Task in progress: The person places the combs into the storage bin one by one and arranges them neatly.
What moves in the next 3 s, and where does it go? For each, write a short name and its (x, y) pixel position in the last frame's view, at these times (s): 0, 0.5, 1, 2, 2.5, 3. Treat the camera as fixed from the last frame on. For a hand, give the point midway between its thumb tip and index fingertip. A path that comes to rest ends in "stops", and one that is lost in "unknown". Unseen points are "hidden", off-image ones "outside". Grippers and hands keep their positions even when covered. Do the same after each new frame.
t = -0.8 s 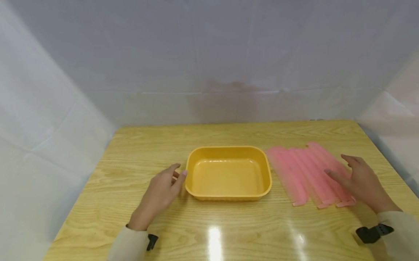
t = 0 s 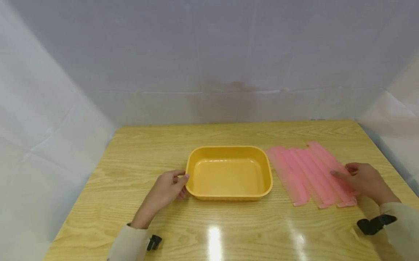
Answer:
right hand: (330, 169) (330, 169) (330, 170) (329, 172) (329, 172) (320, 163)

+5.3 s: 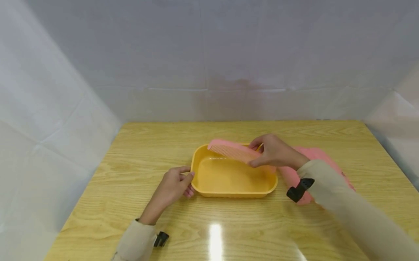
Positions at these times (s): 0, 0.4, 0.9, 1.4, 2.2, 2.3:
pink plastic comb: (241, 152) (234, 158) (232, 165) (231, 173) stops
right hand: (242, 156) (236, 160) (233, 167) (232, 171) stops

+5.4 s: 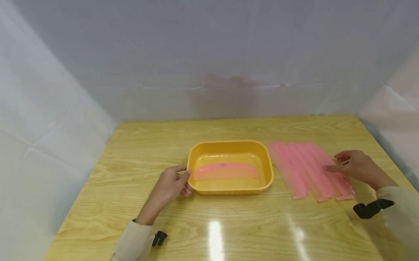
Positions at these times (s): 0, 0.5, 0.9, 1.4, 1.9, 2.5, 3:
pink plastic comb: (330, 170) (330, 170) (330, 170) (331, 169) (329, 169) (322, 160) (310, 150)
right hand: (320, 161) (322, 167) (322, 169) (322, 169) (321, 168) (314, 159) (300, 149)

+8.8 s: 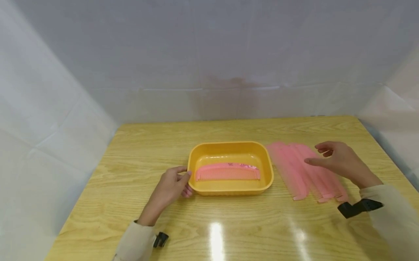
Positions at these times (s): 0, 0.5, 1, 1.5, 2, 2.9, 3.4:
pink plastic comb: (321, 171) (321, 171) (321, 171) (322, 171) (322, 171) (322, 170) (312, 159)
right hand: (300, 153) (314, 167) (318, 172) (317, 173) (318, 173) (317, 171) (305, 160)

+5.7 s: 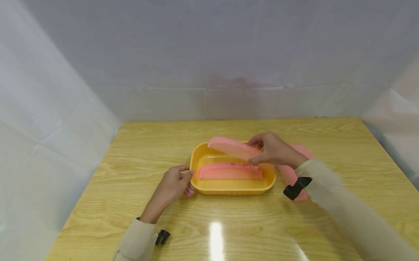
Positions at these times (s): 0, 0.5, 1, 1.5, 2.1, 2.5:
pink plastic comb: (242, 150) (235, 156) (233, 164) (233, 169) stops
right hand: (241, 153) (234, 158) (232, 165) (232, 168) (232, 166) (239, 158)

